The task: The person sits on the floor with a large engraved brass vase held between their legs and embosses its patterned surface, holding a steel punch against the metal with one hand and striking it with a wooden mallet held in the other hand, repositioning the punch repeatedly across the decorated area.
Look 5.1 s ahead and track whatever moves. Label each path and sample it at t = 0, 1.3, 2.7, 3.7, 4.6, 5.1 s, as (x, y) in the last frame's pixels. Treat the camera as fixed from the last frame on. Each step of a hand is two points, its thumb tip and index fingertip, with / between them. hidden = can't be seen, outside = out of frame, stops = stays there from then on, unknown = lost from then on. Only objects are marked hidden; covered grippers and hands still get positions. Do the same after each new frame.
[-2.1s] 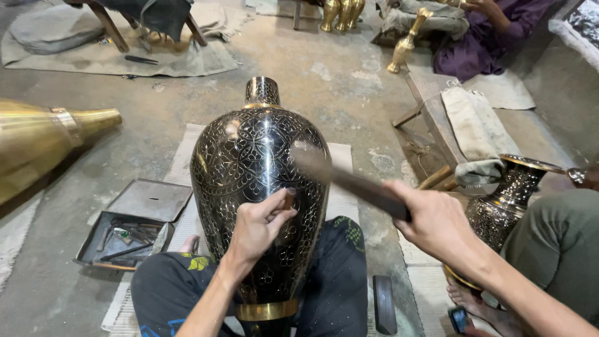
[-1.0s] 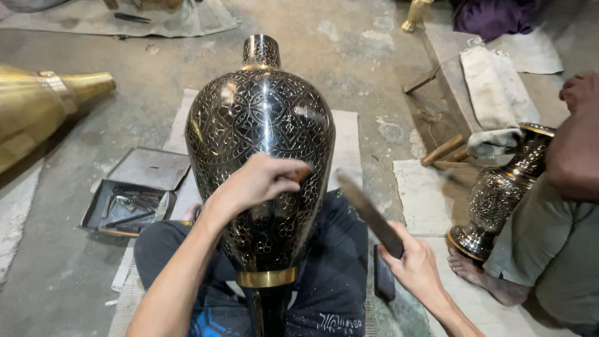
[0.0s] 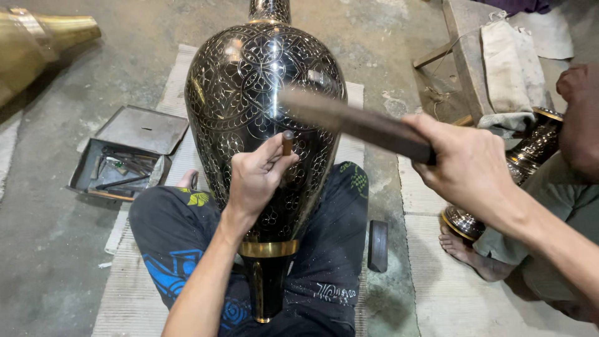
steel punch with orange-brown handle: (287, 144) (296, 146) (295, 147) (263, 173) (305, 157) (318, 170)
flat dark wooden mallet: (358, 125) (372, 129) (398, 129) (316, 144) (409, 156) (383, 198)
left hand: (295, 156)/(290, 133) (297, 160)/(295, 136) (293, 161)/(298, 134) (280, 172)/(268, 169) (303, 170)/(308, 148) (308, 181)/(327, 165)
right hand: (417, 148)/(402, 124) (420, 165)/(408, 138) (402, 183)/(401, 153) (396, 143)/(372, 113) (418, 182)/(417, 156) (391, 226)/(396, 210)

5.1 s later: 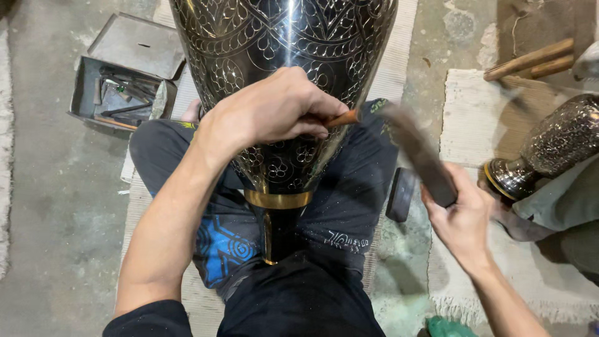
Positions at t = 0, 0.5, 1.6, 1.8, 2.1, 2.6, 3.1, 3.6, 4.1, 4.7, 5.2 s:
steel punch with orange-brown handle: (339, 120) (281, 101) (244, 106) (329, 109) (348, 127) (351, 131) (290, 110) (280, 125) (313, 113) (349, 130) (362, 125)
flat dark wooden mallet: (420, 155) (393, 124) (423, 77) (465, 121) (367, 172) (422, 177) (414, 149) (385, 93) (406, 117) (397, 170) (392, 183)
left hand: (325, 133)/(352, 114) (293, 115)/(283, 86) (272, 104)/(250, 91) (326, 129)/(336, 97) (327, 141)/(343, 124) (334, 142)/(372, 126) (304, 116)/(295, 92) (301, 123)/(281, 109) (319, 124)/(315, 103) (332, 143)/(355, 127) (348, 137)/(365, 118)
right hand: (423, 189)/(434, 171) (433, 162)/(432, 137) (471, 154)/(474, 111) (406, 177)/(422, 154) (372, 203)/(386, 179) (386, 205)/(404, 186) (417, 190)/(427, 166) (467, 138)/(449, 102) (490, 154)/(466, 112) (412, 206)/(423, 179) (376, 213)/(392, 193)

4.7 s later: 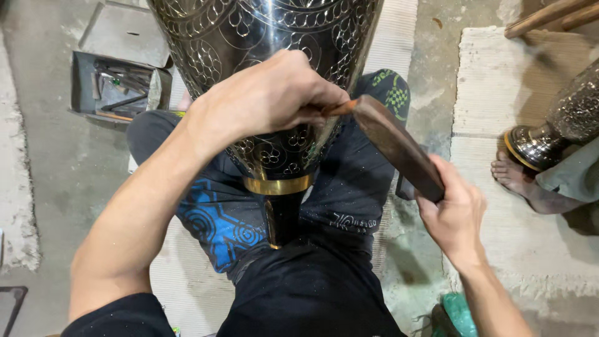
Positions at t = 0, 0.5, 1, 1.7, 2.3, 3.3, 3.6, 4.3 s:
steel punch with orange-brown handle: (338, 110) (352, 103) (356, 116) (338, 92) (282, 104) (350, 99) (357, 112) (366, 110)
flat dark wooden mallet: (400, 148) (396, 162) (396, 162) (408, 123) (415, 61) (456, 120) (391, 157) (406, 152)
left hand: (321, 125)/(344, 106) (336, 118)/(354, 95) (337, 123)/(376, 109) (323, 107)/(340, 83) (298, 103)/(281, 92) (338, 115)/(353, 94) (340, 120)/(360, 104) (346, 116)/(385, 103)
right hand: (416, 185)/(428, 157) (379, 194)/(396, 173) (380, 185)/(395, 171) (433, 165)/(446, 138) (492, 102)/(469, 65) (435, 170)/(442, 143) (395, 191)/(409, 166) (396, 180)/(412, 163)

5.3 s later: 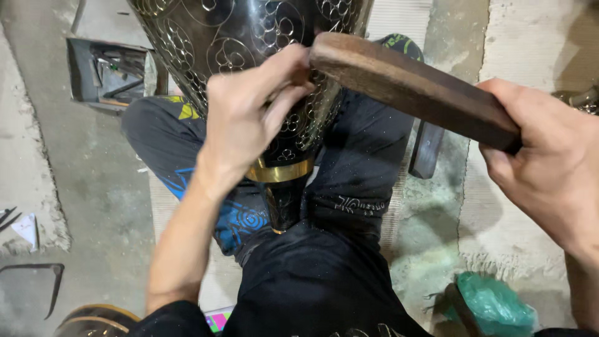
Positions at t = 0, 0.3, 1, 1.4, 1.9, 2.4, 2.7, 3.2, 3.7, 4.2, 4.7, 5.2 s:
steel punch with orange-brown handle: (304, 71) (267, 92) (269, 103) (299, 74) (349, 72) (362, 65) (364, 75) (361, 74) (328, 57) (297, 68) (273, 85) (301, 66)
flat dark wooden mallet: (416, 91) (399, 63) (389, 74) (516, 45) (462, 96) (403, 120) (397, 121) (482, 102) (432, 68) (419, 53) (416, 45) (407, 75)
left hand: (307, 86)/(300, 61) (292, 85)/(265, 78) (286, 92)/(276, 89) (304, 80)/(301, 61) (330, 85)/(352, 63) (346, 86)/(367, 55) (340, 82)/(358, 71) (338, 72)/(369, 65) (325, 67)/(332, 45) (299, 76)/(291, 57) (298, 77)/(275, 69) (296, 86)/(287, 84)
right hand: (486, 128)/(477, 88) (471, 101)/(460, 59) (520, 91)/(495, 44) (500, 95)/(509, 51) (452, 147)/(469, 122) (407, 163)/(421, 134) (394, 156)/(411, 130) (416, 149)/(437, 127) (493, 111)/(490, 79) (517, 86)/(499, 44) (515, 67)/(490, 19) (514, 70)/(495, 26)

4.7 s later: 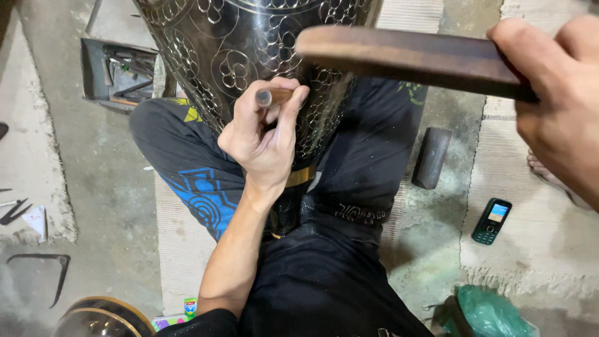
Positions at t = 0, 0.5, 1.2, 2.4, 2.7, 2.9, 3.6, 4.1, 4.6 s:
steel punch with orange-brown handle: (273, 96) (300, 80) (347, 52) (342, 57) (310, 66) (324, 68) (366, 73) (369, 87) (366, 89)
flat dark wooden mallet: (416, 62) (406, 91) (454, 90) (516, 62) (428, 72) (404, 69) (397, 118) (441, 136) (431, 150)
left hand: (298, 89)/(275, 82) (296, 98)/(287, 96) (340, 71)/(352, 43) (326, 72)/(344, 47) (305, 77)/(306, 48) (299, 81)/(285, 87) (344, 94)/(380, 62) (340, 85)/(379, 77) (342, 93)/(382, 81)
right hand: (515, 89)/(490, 41) (514, 91)/(496, 47) (478, 149)/(489, 107) (491, 117)/(505, 74) (516, 104)/(504, 65) (522, 103)/(510, 47) (402, 156)/(417, 115) (410, 159)/(429, 151) (393, 170)/(405, 163)

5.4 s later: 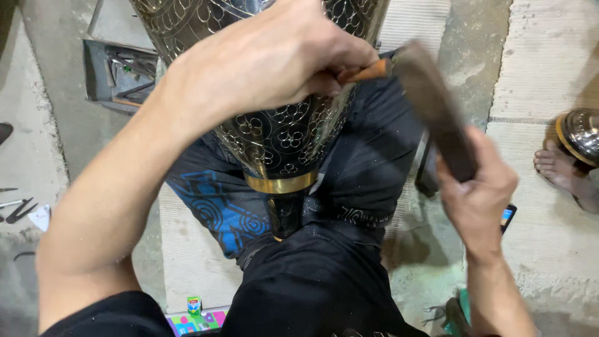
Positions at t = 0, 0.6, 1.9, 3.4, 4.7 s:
steel punch with orange-brown handle: (365, 73) (305, 62) (348, 70) (302, 51) (311, 68)
flat dark wooden mallet: (436, 112) (441, 59) (439, 101) (519, 37) (443, 87)
left hand: (334, 91)/(372, 63) (307, 73)/(306, 43) (335, 81)/(367, 49) (301, 76)/(295, 43) (311, 85)/(315, 49)
right hand: (441, 155)/(460, 134) (523, 105)/(516, 58) (474, 147)/(488, 120) (516, 105)/(517, 51) (504, 130)/(502, 97)

